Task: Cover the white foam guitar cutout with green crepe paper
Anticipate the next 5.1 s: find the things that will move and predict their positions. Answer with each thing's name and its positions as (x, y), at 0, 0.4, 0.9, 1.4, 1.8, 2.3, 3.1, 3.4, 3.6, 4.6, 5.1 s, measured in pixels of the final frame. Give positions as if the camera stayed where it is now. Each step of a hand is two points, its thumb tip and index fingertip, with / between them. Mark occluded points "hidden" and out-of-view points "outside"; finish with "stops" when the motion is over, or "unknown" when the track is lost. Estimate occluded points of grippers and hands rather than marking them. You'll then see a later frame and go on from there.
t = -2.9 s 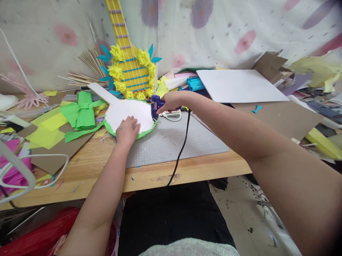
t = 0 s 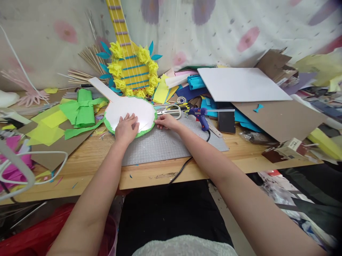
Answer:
right hand: (153, 122)/(158, 124) (151, 120)/(157, 124) (153, 124)/(158, 125) (151, 118)/(157, 125) (149, 124)/(156, 126) (151, 127)/(156, 126) (156, 121)/(160, 127) (151, 127)/(155, 123) (147, 124)/(153, 122) (145, 124)/(150, 124) (146, 128)/(151, 125)

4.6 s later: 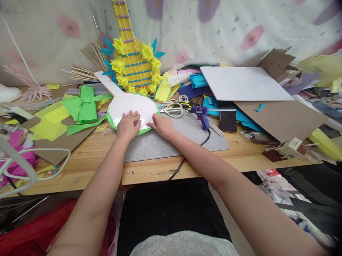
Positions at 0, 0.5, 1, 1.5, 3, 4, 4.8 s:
left hand: (140, 121)/(141, 116) (140, 121)/(142, 116) (140, 121)/(142, 116) (143, 122)/(141, 115) (149, 122)/(143, 114) (131, 108)/(133, 118) (151, 111)/(149, 117)
right hand: (148, 121)/(152, 121) (148, 125)/(153, 123) (145, 124)/(151, 122) (160, 114)/(164, 122) (156, 121)/(158, 118) (169, 115)/(171, 119) (170, 115)/(174, 122)

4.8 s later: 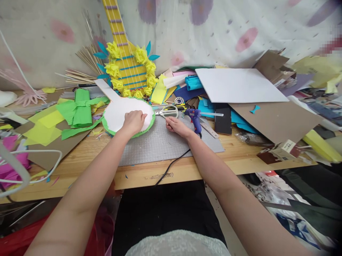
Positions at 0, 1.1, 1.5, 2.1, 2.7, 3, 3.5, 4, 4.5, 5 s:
blue hot glue gun: (194, 117) (194, 117) (194, 117) (194, 115) (171, 104) (160, 103) (152, 102) (151, 101) (151, 99) (154, 100)
left hand: (145, 114)/(143, 120) (158, 110)/(158, 111) (147, 104)/(148, 102) (149, 119)/(151, 116) (138, 117)/(139, 114) (137, 122)/(140, 116) stops
right hand: (164, 118)/(168, 125) (179, 124)/(176, 123) (190, 127)/(190, 128) (188, 120)/(193, 123) (167, 110)/(171, 111) (158, 111)/(164, 109) (151, 111)/(159, 108) (150, 111)/(161, 107) (152, 109)/(161, 104) (154, 110)/(161, 105)

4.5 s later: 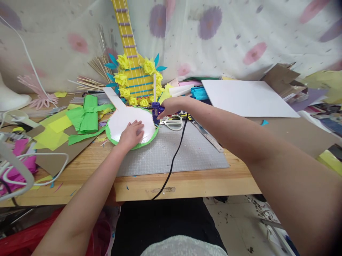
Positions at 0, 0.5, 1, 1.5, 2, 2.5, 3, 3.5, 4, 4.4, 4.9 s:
blue hot glue gun: (157, 111) (160, 111) (165, 115) (184, 108) (201, 126) (201, 128) stops
right hand: (157, 121)/(166, 116) (159, 122)/(167, 116) (162, 124)/(169, 122) (178, 114)/(181, 121) (195, 128)/(198, 130) (183, 138)/(188, 142) (150, 133)/(157, 130) (149, 127)/(155, 129) (147, 137)/(154, 131) stops

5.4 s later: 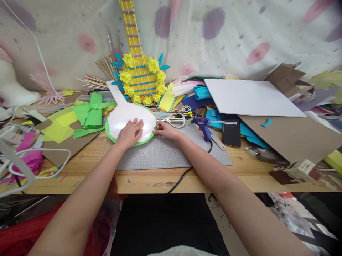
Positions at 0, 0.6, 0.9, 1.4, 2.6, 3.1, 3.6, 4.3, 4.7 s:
white foam guitar cutout with green crepe paper edge: (129, 120) (129, 119) (130, 120) (129, 118) (150, 114) stops
blue hot glue gun: (203, 124) (203, 124) (203, 124) (203, 124) (203, 124) (203, 124) (204, 118) (168, 117) (162, 117)
left hand: (141, 130)/(145, 124) (141, 130)/(145, 124) (141, 130)/(145, 124) (140, 131)/(144, 123) (146, 127)/(148, 121) (144, 126)/(147, 122) (124, 121)/(131, 128) (137, 127)/(139, 123) (138, 130)/(142, 124)
right hand: (151, 131)/(158, 129) (151, 129)/(158, 127) (151, 124)/(157, 126) (152, 116)/(152, 119) (167, 126)/(170, 125) (197, 128)/(207, 129) (194, 122)/(197, 123) (161, 125)/(169, 125) (157, 126)/(168, 125)

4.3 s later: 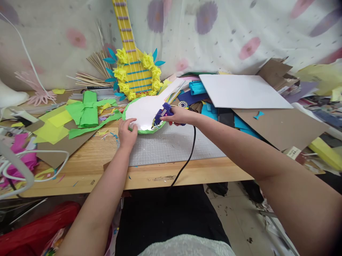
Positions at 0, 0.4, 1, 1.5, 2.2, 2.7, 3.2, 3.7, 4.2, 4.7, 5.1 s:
blue hot glue gun: (165, 112) (159, 113) (161, 112) (167, 112) (207, 114) (202, 118) stops
left hand: (134, 124)/(136, 120) (136, 128)/(139, 121) (138, 129)/(142, 123) (138, 129)/(142, 123) (138, 129)/(139, 120) (147, 134)/(144, 116) (151, 132)/(144, 114) (150, 132)/(144, 114) (150, 131)/(147, 114) (150, 129)/(145, 113) (147, 127)/(145, 113)
right hand: (159, 121)/(167, 120) (154, 122)/(166, 121) (156, 122)/(168, 121) (162, 120)/(172, 121) (199, 116)/(200, 119) (199, 122)/(207, 121) (154, 130)/(154, 126) (154, 132)/(156, 132) (154, 131)/(156, 131) (151, 132)/(154, 127) (152, 130)/(154, 127)

